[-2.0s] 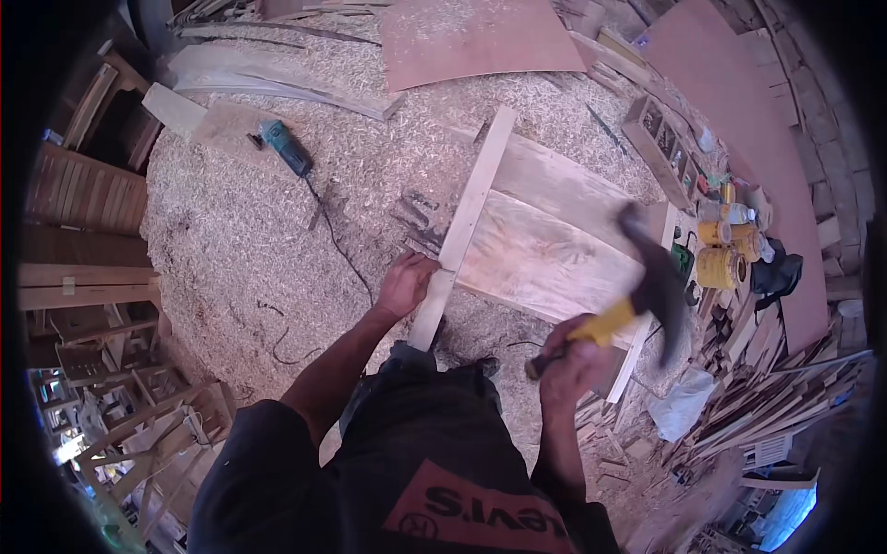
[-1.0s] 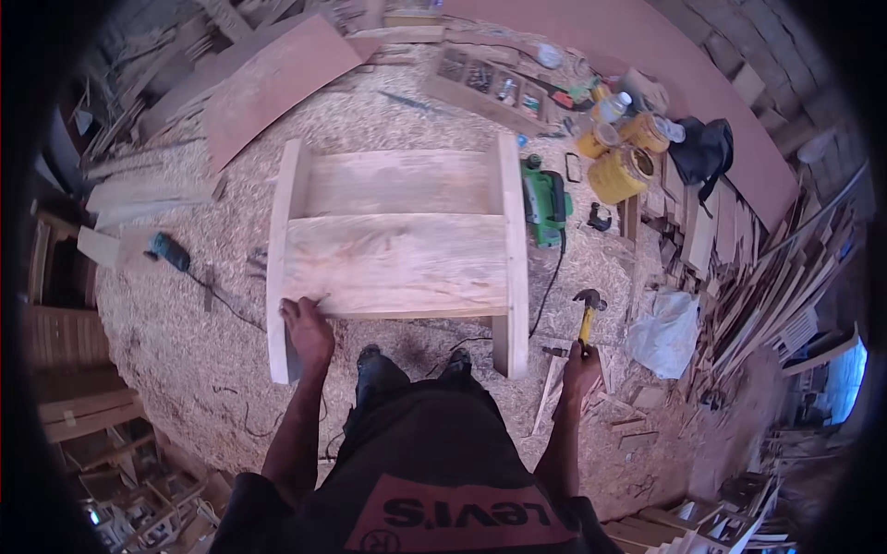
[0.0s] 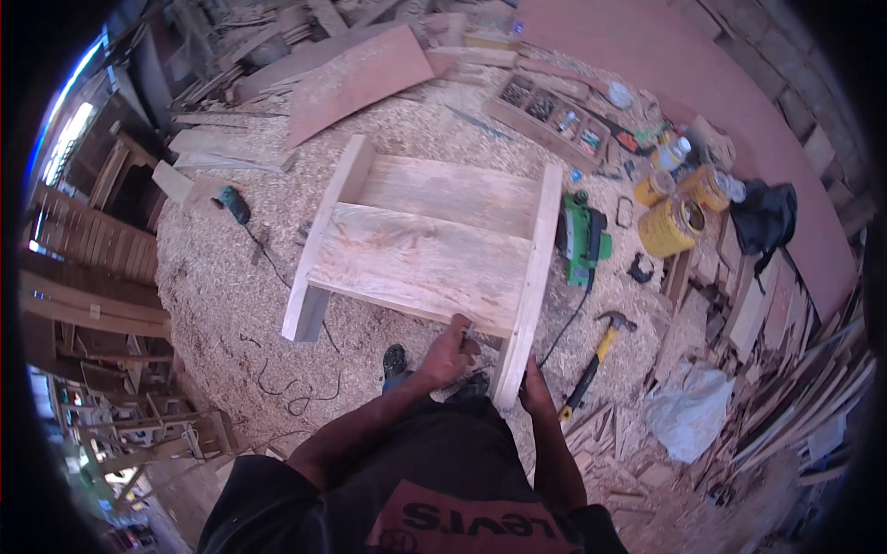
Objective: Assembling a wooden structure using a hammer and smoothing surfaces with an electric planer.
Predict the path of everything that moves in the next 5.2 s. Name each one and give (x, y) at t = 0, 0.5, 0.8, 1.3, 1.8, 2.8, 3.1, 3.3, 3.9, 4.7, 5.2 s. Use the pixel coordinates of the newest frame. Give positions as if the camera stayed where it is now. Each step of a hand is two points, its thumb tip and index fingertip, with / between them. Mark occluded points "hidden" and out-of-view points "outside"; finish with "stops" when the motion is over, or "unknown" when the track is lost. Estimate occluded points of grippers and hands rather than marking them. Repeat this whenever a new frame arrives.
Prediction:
wooden structure with two side boards: (427, 256) (404, 238) (390, 212) (291, 178) (266, 153) (270, 155) (266, 155) (263, 167) (319, 239) (418, 239) (423, 237)
thin metal nail punch: (468, 339) (381, 284) (320, 244) hidden hidden hidden hidden hidden hidden hidden hidden
left hand: (470, 346)/(471, 328) (376, 270)/(376, 252) (328, 244)/(310, 220) (253, 257)/(235, 236) (134, 300)/(122, 288) (106, 295)/(103, 272) (109, 297)/(101, 275) (119, 309)/(105, 286) (217, 393)/(229, 385) (274, 310)/(287, 309) (254, 305)/(251, 296)
right hand: (534, 351)/(511, 349) (547, 336)/(533, 347) (509, 309)/(511, 311) (213, 291)/(227, 246) (171, 257)/(170, 213) (336, 261)/(348, 265) (331, 246)/(340, 247) (342, 246)/(355, 245) (443, 275)/(465, 271) (506, 313)/(533, 319) (576, 400)/(600, 404)

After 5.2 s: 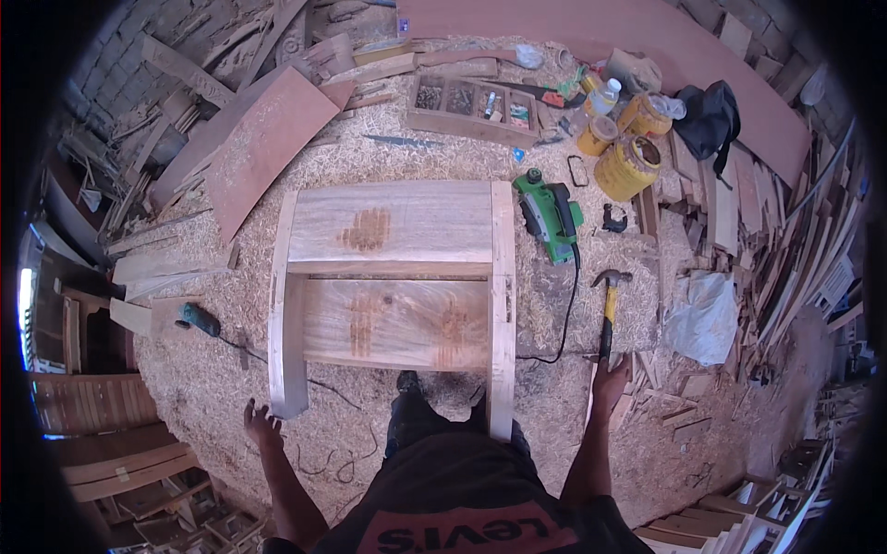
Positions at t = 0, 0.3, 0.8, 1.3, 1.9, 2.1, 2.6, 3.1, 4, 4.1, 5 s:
yellow and black claw hammer: (608, 316) (593, 303) (613, 323) (567, 227) (504, 203) (531, 228) (712, 191) (672, 170) (667, 230) (711, 237) (667, 336)
thin metal nail punch: hidden hidden (460, 203) (465, 193) (465, 195) (465, 190) (467, 224) (468, 224) (472, 255) (473, 258) (487, 277)
left hand: (253, 415)/(245, 407) (274, 355)/(264, 338) (446, 210)/(449, 201) (452, 199)/(456, 189) (458, 206)/(463, 195) (456, 204)/(460, 193) (451, 228)/(458, 217) (455, 230)/(462, 219) (453, 260)/(460, 249) (454, 262)/(460, 251) (471, 281)/(476, 270)
right hand: (592, 350)/(616, 343) (577, 340)/(595, 331) (592, 338)/(590, 341) (565, 273)/(584, 241) (527, 236)/(536, 209) (533, 258)/(548, 225) (715, 207)/(761, 190) (695, 240)/(648, 220) (674, 252)/(718, 222) (735, 245)/(769, 214) (717, 375)/(695, 363)

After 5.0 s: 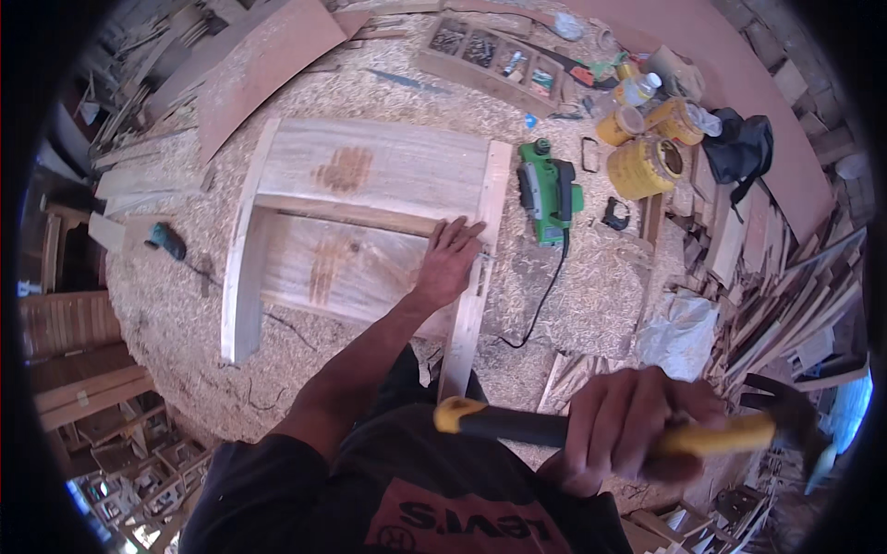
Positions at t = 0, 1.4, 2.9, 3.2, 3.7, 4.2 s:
yellow and black claw hammer: (665, 432) (344, 222) (327, 176) (352, 216) (271, 97) (306, 157)
thin metal nail punch: (484, 253) hidden hidden (283, 153) (281, 167) (288, 163)
left hand: (466, 253)/(473, 243) (259, 210)/(260, 202) (283, 156)/(285, 145) (272, 168)/(274, 155) (272, 182)/(274, 171) (274, 182)/(277, 168)
right hand: (694, 455)/(677, 438) (311, 225)/(335, 197) (325, 194)/(332, 158) (355, 239)/(355, 200) (262, 120)/(289, 66) (285, 177)/(293, 160)

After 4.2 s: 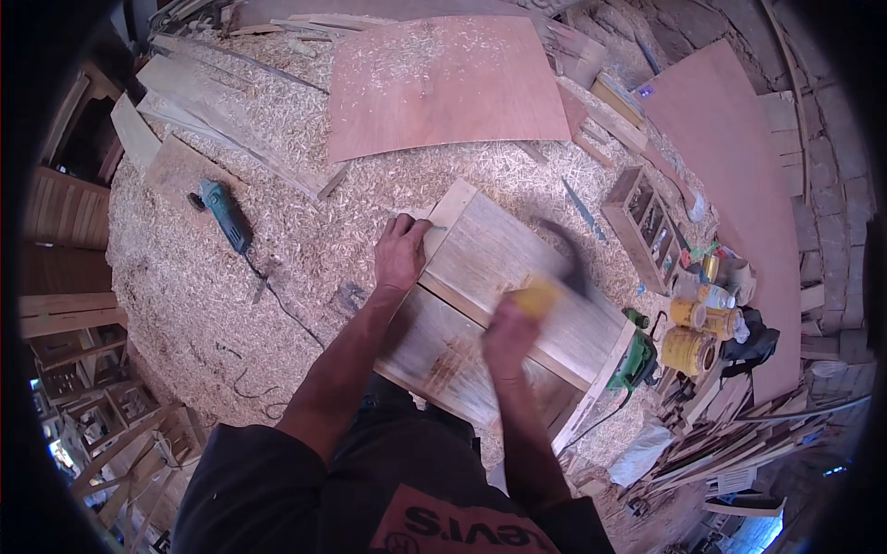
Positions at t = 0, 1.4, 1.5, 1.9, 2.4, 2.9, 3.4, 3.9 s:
yellow and black claw hammer: (534, 302) (487, 343) (486, 354) (551, 339) (452, 334) (580, 406) (592, 448) (596, 421)
thin metal nail punch: (437, 226) (422, 228) (408, 248) (408, 262) (411, 264) (391, 253) (556, 231) hidden
left hand: (411, 237)/(421, 223) (404, 240)/(410, 230) (394, 255)/(398, 247) (388, 266)/(395, 255) (392, 265)/(399, 255) (378, 259)/(380, 253) (546, 227)/(552, 223) (431, 101)/(440, 112)
right hand: (504, 311)/(504, 283) (479, 361)/(503, 333) (479, 370)/(500, 342) (527, 356)/(575, 312) (456, 348)/(471, 320) (562, 420)/(574, 407) (576, 447)/(582, 448) (576, 431)/(586, 430)

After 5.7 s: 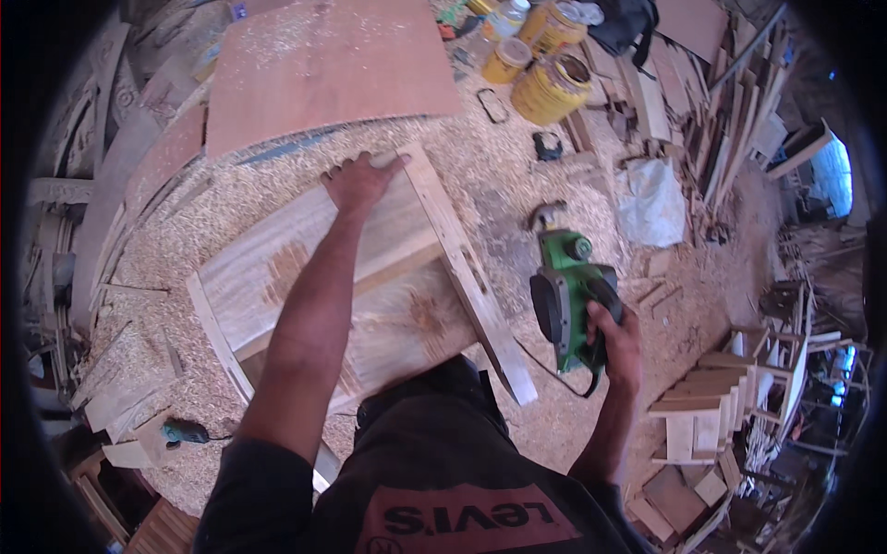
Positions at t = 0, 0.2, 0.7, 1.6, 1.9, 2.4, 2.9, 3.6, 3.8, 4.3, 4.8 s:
green electric planer: (574, 305) (587, 426) (552, 444) (533, 396) (522, 364) (493, 296) (468, 242) (426, 170) (444, 198) (547, 416) (540, 409)
left hand: (409, 160)/(363, 157) (411, 155)/(364, 147) (406, 174)/(351, 138) unknown
right hand: (591, 303)/(589, 310) (614, 422)/(605, 423) (560, 462)/(557, 457) (540, 418)/(544, 413) (526, 383)/(531, 378) (496, 292)/(504, 295) (467, 223)/(477, 235) (416, 127)/(434, 146) (440, 154)/(452, 167) (551, 442)/(556, 434) (544, 438)/(550, 431)

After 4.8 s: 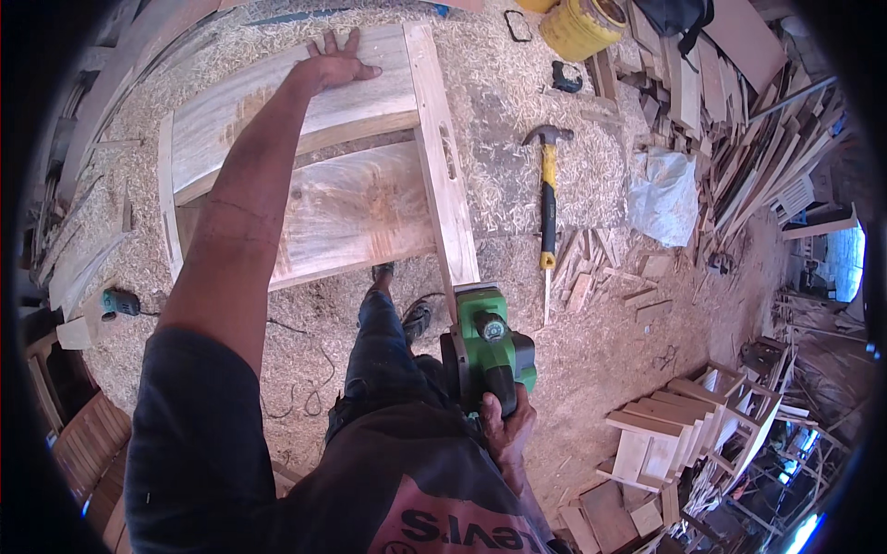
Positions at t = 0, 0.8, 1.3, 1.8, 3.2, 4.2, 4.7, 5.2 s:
green electric planer: (486, 352) (456, 191) (445, 121) (429, 54) (454, 148) (451, 173) (463, 219) (441, 118)
left hand: (381, 70)/(354, 30) (389, 80)/(361, 35) (390, 86)/(361, 40) (382, 88)/(360, 44) (405, 40)/(371, 42) (401, 41)/(368, 40) (408, 43)/(368, 42) (386, 39)/(373, 48)
right hand: (483, 392)/(493, 388) (454, 182)/(468, 198) (445, 93)/(457, 117) (427, 13)/(439, 42) (455, 141)/(469, 162) (455, 173)/(471, 185) (459, 240)/(470, 252) (439, 104)/(455, 126)

